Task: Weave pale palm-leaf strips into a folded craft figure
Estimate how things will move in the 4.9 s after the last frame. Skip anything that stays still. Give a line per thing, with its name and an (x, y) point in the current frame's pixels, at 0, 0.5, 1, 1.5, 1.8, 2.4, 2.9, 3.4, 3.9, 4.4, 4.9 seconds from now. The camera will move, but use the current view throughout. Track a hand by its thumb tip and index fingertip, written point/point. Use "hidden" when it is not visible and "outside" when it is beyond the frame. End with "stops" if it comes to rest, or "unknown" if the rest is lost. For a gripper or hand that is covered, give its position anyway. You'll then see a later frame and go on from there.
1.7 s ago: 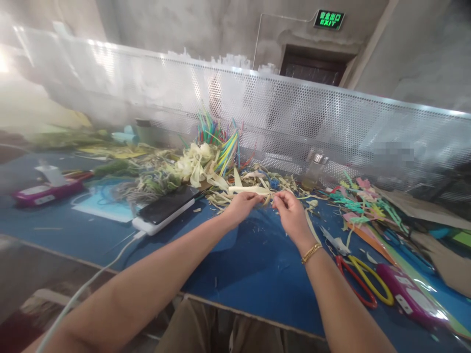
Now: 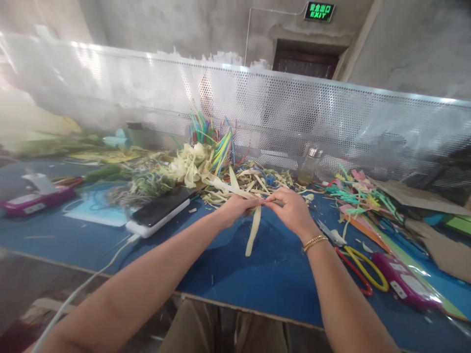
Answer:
left hand: (264, 200)/(260, 207) (261, 205)/(257, 208) (263, 203)/(264, 201) (261, 199)/(263, 200) (264, 203)/(265, 208) (264, 206)/(262, 208) (262, 205)/(268, 202) (263, 196)/(269, 203) (266, 205)/(268, 204) (267, 203)/(265, 211) (266, 203)/(259, 211)
right hand: (266, 203)/(265, 204) (266, 204)/(266, 208) (271, 201)/(270, 203) (269, 196)/(265, 202) (265, 198)/(265, 200) (265, 197)/(268, 200) (270, 194)/(272, 200) (271, 192)/(272, 198) (273, 192)/(274, 195) (277, 190)/(276, 188) (260, 205)/(262, 189)

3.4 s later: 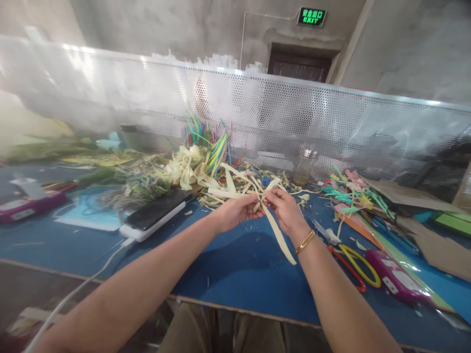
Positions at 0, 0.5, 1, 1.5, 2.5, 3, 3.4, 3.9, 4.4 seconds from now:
pale palm-leaf strip figure: (261, 200) (262, 200) (258, 199) (251, 199) (255, 193) (259, 199) (255, 198) (253, 196) (259, 200)
left hand: (258, 197)/(264, 204) (262, 206)/(264, 205) (263, 204)/(261, 212) (261, 204)/(255, 212) (255, 195)/(255, 197) (259, 199)/(259, 205) (259, 199)/(257, 204) (257, 196)/(257, 198) (259, 200)/(262, 205)
right hand: (266, 193)/(268, 199) (268, 193)/(269, 196) (272, 191)/(271, 189) (256, 207)/(257, 190) (260, 200)/(262, 195) (257, 200)/(258, 198) (259, 196)/(258, 201) (253, 207)/(249, 205) (263, 194)/(258, 202)

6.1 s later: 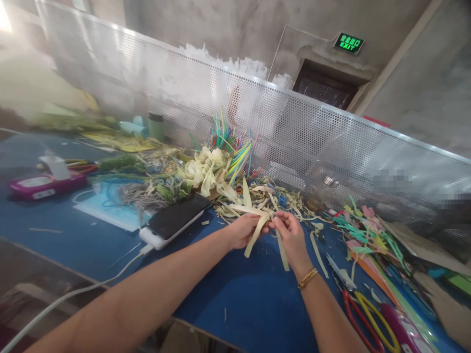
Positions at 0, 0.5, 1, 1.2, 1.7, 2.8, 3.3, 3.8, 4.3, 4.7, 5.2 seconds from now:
pale palm-leaf strip figure: (268, 216) (270, 216) (272, 218) (272, 217) (271, 216) (273, 216) (268, 213) (263, 218) (271, 221) (273, 225) (274, 224)
left hand: (269, 222)/(272, 224) (270, 220)/(271, 223) (274, 224)/(274, 227) (275, 225)/(275, 225) (274, 221)/(274, 222) (274, 221)/(271, 217) (272, 216)/(267, 213) (268, 215)/(266, 218) (273, 220)/(271, 224) (277, 225)/(273, 230) (276, 223)/(275, 231)
right hand: (276, 219)/(277, 215) (275, 224)/(274, 224) (277, 223)/(276, 225) (278, 224)/(277, 226) (275, 226)/(273, 228) (282, 219)/(282, 220) (272, 226)/(272, 224) (268, 227)/(265, 235) (285, 216)/(278, 221) (275, 220)/(276, 224) (279, 217)/(278, 223)

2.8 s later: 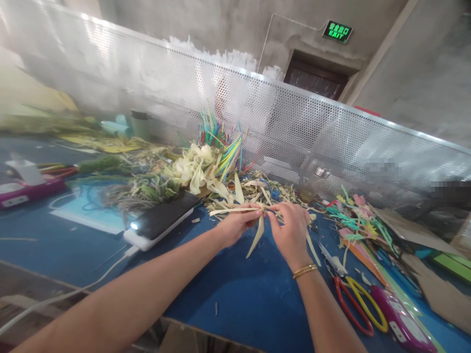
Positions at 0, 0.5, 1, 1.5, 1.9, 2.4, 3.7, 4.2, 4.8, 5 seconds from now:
pale palm-leaf strip figure: (263, 210) (257, 207) (253, 212) (261, 215) (263, 218) (264, 217) (267, 220) (268, 222) (269, 221) (266, 226)
left hand: (263, 214)/(260, 211) (261, 210)/(257, 207) (257, 209)/(256, 212) (263, 214)/(261, 218) (266, 218)/(263, 223) (265, 216)/(265, 224) (270, 224)/(266, 230) (268, 222)/(269, 229) (271, 225)/(271, 232) (271, 232)/(268, 237)
right hand: (272, 212)/(272, 213) (261, 220)/(262, 217) (258, 221)/(255, 229) (274, 209)/(268, 214) (265, 213)/(265, 217) (269, 210)/(268, 216) (268, 213)/(270, 219) (271, 211)/(271, 217) (270, 211)/(271, 217) (266, 212)/(267, 216)

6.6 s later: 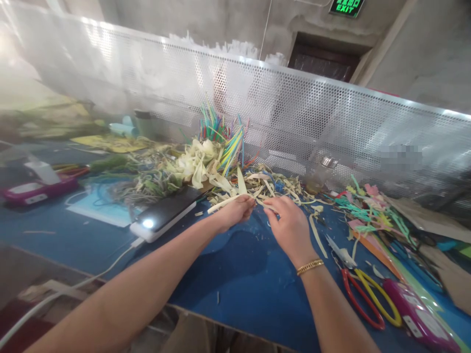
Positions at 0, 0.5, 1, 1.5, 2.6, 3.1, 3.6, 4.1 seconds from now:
pale palm-leaf strip figure: (255, 199) (263, 203) stops
left hand: (260, 200)/(251, 209) (264, 205)/(259, 209) (263, 203)/(259, 206) (264, 203)/(260, 208) (264, 205)/(261, 209) (257, 209)/(257, 215) (257, 209)/(258, 212) (264, 207)/(261, 212)
right hand: (268, 209)/(264, 205) (277, 203)/(272, 206) (276, 203)/(272, 207) (268, 207)/(263, 206) (268, 209)/(265, 211) (270, 207)/(267, 202) (272, 211)/(272, 193) (265, 215)/(262, 193)

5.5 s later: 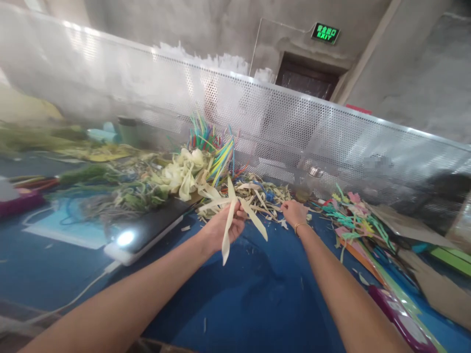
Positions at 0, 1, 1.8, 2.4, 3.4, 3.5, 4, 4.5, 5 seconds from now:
pale palm-leaf strip figure: (235, 201) (215, 181) (222, 197) (224, 196) (252, 257) (251, 254) (243, 251) (236, 226) (230, 195)
left hand: (240, 204)/(239, 205) (214, 177)/(218, 181) (228, 202)/(225, 203) (230, 200)/(228, 205) (253, 259)/(254, 264) (253, 254)/(253, 260) (244, 252)/(248, 257) (229, 226)/(232, 209) (232, 198)/(234, 195)
right hand: (284, 208)/(282, 212) (399, 196)/(398, 204) (277, 208)/(277, 212) (291, 181)/(291, 188) (294, 228)/(297, 230) (300, 220)/(301, 224) (282, 204)/(283, 207) (274, 203)/(275, 205) (302, 193)/(305, 197)

